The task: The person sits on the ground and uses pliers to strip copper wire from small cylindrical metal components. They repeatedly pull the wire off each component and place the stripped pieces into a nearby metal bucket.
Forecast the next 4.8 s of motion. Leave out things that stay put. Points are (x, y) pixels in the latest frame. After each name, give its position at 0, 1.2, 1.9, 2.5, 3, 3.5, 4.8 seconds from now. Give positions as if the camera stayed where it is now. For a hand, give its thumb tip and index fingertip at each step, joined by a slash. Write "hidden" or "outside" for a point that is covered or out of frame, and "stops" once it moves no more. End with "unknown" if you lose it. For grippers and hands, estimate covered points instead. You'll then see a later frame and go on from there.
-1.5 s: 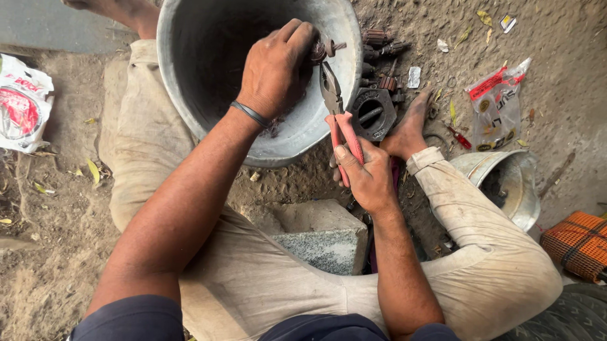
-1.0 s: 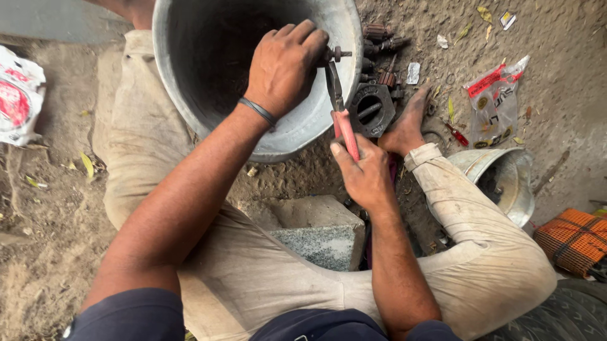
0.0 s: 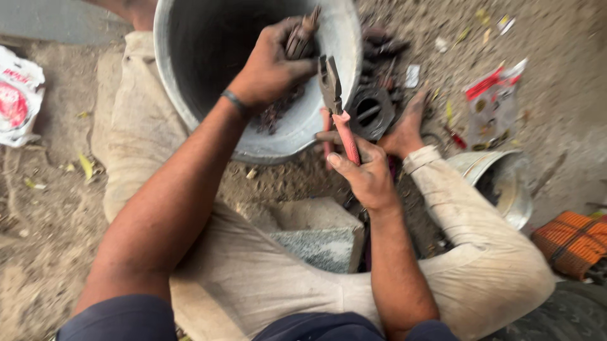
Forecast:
pliers with pink handles: (336, 114) (341, 118) (342, 135) (342, 114) (350, 137) (334, 121) (330, 123)
small cylindrical motor armature with copper wire: (300, 40) (309, 72) (322, 77) (312, 65) (332, 81) (318, 65) (310, 56)
left hand: (320, 68)/(319, 37) (310, 94)/(315, 63) (319, 109)/(330, 101) (313, 89)/(309, 48) (338, 114)/(350, 103) (322, 97)/(333, 79) (320, 76)/(314, 59)
right hand: (332, 156)/(330, 128) (337, 152)/(350, 143) (356, 171)/(339, 165) (337, 148)/(343, 135) (364, 172)/(345, 158) (336, 173)/(321, 158) (324, 159)/(321, 164)

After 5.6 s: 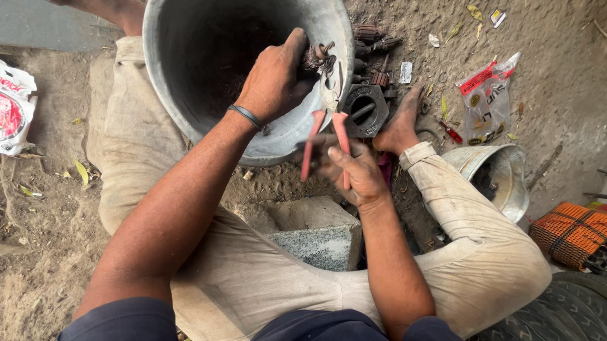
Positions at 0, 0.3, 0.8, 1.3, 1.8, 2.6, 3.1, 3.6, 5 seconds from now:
pliers with pink handles: (328, 116) (321, 124) (333, 118) (339, 132) (323, 114) (341, 135) (338, 116) (324, 115) (334, 111)
small cylindrical motor armature with copper wire: (312, 58) (296, 40) (316, 57) (318, 65) (305, 55) (316, 68) (321, 61) hidden (301, 59)
left hand: (308, 77)/(299, 49) (289, 59)/(283, 29) (302, 64)/(308, 48) (323, 84)/(320, 54) (306, 71)/(301, 47) (329, 97)/(341, 60) (317, 71)/(312, 54) unknown
right hand: (327, 152)/(315, 139) (314, 153)/(311, 137) (323, 152)/(329, 139) (363, 162)/(344, 168) (326, 162)/(313, 133) (349, 176)/(334, 155) (339, 153)/(336, 162) (317, 153)/(312, 157) (328, 145)/(323, 137)

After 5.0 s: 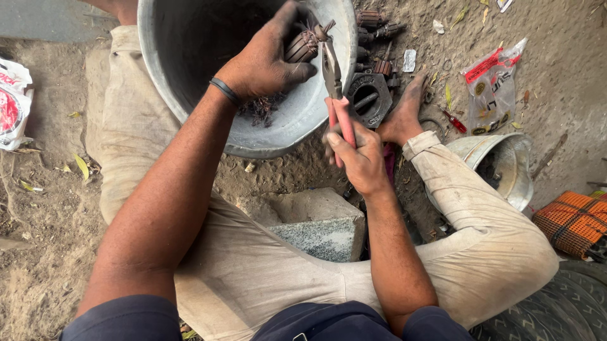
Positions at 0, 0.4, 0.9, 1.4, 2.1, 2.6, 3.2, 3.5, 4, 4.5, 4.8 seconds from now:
pliers with pink handles: (337, 101) (342, 96) (337, 97) (344, 94) (336, 114) (355, 96) (338, 107) (339, 122) (334, 100) (346, 100) (341, 99)
small cylindrical motor armature with copper wire: (303, 46) (304, 31) (301, 25) (308, 44) (316, 60) (298, 42) (301, 62) (318, 57) (294, 42) (312, 60) (311, 59)
left hand: (310, 70)/(312, 9) (306, 21)/(311, 24) (314, 37)/(306, 24) (328, 56)/(317, 41) (299, 23)/(346, 57) (299, 47)/(311, 48) (305, 64)/(310, 74) (316, 65)/(348, 61) (291, 27)/(319, 43) (304, 34)/(323, 75) (300, 39)/(321, 70)
right hand: (331, 136)/(326, 128) (344, 126)/(334, 134) (328, 128)/(334, 102) (333, 126)/(341, 110) (345, 151)/(334, 160) (350, 132)/(355, 108) (338, 139)/(341, 134) (350, 152)/(340, 165) (323, 134)/(325, 110) (335, 123)/(347, 93) (326, 129)/(328, 111)

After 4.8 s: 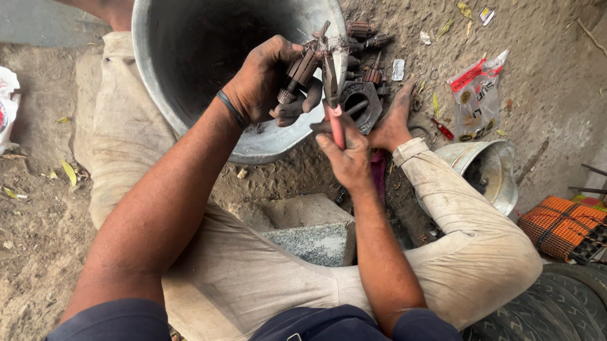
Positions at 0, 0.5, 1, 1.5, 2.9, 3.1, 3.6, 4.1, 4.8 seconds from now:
pliers with pink handles: (333, 106) (337, 103) (338, 128) (315, 109) (332, 102) (328, 103) (335, 125) (331, 105) (374, 114)
small cylindrical motor armature with copper wire: (303, 67) (305, 53) (313, 70) (297, 53) (299, 60) (298, 64) (315, 81) (301, 61) (292, 56)
left hand: (293, 48)/(313, 78) (312, 62)/(302, 37) (303, 35)/(327, 82) (301, 35)/(309, 38) (315, 53)/(309, 69) (313, 45)/(311, 71) (312, 44)/(327, 92) (315, 54)/(301, 65) (269, 14)/(313, 62)
right hand: (318, 135)/(320, 118) (328, 132)/(336, 109) (356, 163)/(335, 159) (308, 144)/(304, 123) (320, 133)/(328, 117) (319, 137)/(324, 127) (344, 158)/(329, 158) (325, 137)/(333, 112) (371, 151)/(360, 154)

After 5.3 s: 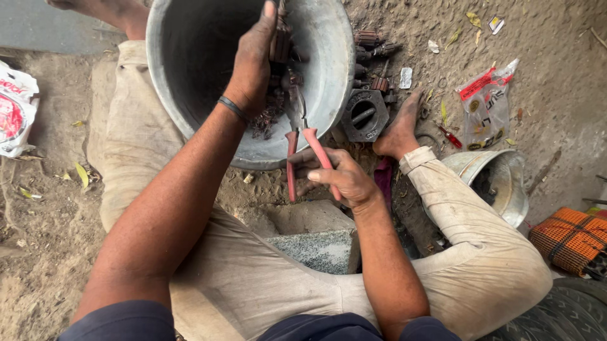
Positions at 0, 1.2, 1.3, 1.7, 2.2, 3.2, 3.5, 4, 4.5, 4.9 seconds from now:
pliers with pink handles: (302, 135) (330, 123) (331, 128) (367, 120) (333, 116) (322, 124) (331, 126) (324, 125) (338, 115) (335, 116)
small cylindrical motor armature with copper wire: (279, 44) (303, 59) (306, 58) (290, 62) (291, 52) (288, 45) (250, 22) (261, 33) (284, 64) (294, 60)
left hand: (263, 5)/(295, 36) (312, 46)/(307, 59) (300, 31)/(312, 71) (263, 10)/(306, 58) (274, 10)/(310, 42) (295, 21)/(285, 39) outside/(256, 1) outside/(273, 25) (274, 7)/(295, 63) (293, 21)/(297, 60)
right hand: (314, 175)/(296, 158) (324, 158)/(326, 151) (328, 165)/(321, 162) (358, 162)/(351, 171) (328, 156)/(327, 134) (320, 154)/(331, 156) (325, 162)/(330, 150) (325, 161)/(330, 138) (329, 149)/(336, 122) (328, 150)/(332, 128)

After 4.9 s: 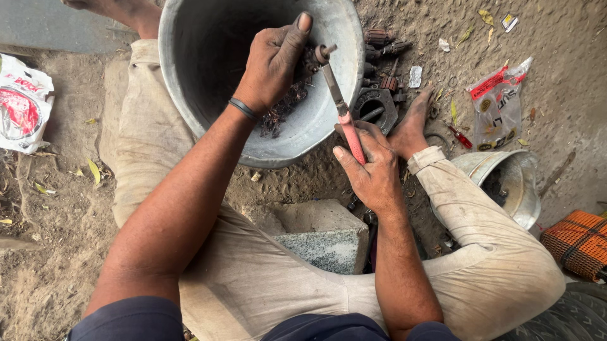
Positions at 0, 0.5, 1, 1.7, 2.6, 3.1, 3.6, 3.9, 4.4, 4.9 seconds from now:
pliers with pink handles: (343, 115) (340, 119) (354, 130) hidden (347, 110) (348, 111) (352, 123) (360, 118) (326, 118) (345, 107)
small cylindrical motor armature with copper wire: (303, 59) (306, 63) (328, 66) (361, 32) (316, 43) (319, 55) (319, 72) (323, 58) (298, 45) (314, 60)
left hand: (303, 19)/(306, 58) (327, 37)/(313, 43) (335, 69)/(341, 52) outside/(368, 34) (313, 43)/(330, 29) (325, 64)/(323, 28) (323, 42)/(335, 61) (329, 47)/(332, 52) (302, 23)/(312, 38) (325, 49)/(326, 51)
right hand: (336, 149)/(340, 127) (336, 155)/(338, 138) (349, 153)/(344, 139) (316, 117)/(293, 96) (336, 144)/(337, 120) (340, 144)/(340, 129) (368, 157)/(345, 126) (369, 155)/(346, 140) (322, 148)/(324, 124) (334, 136)/(344, 111)

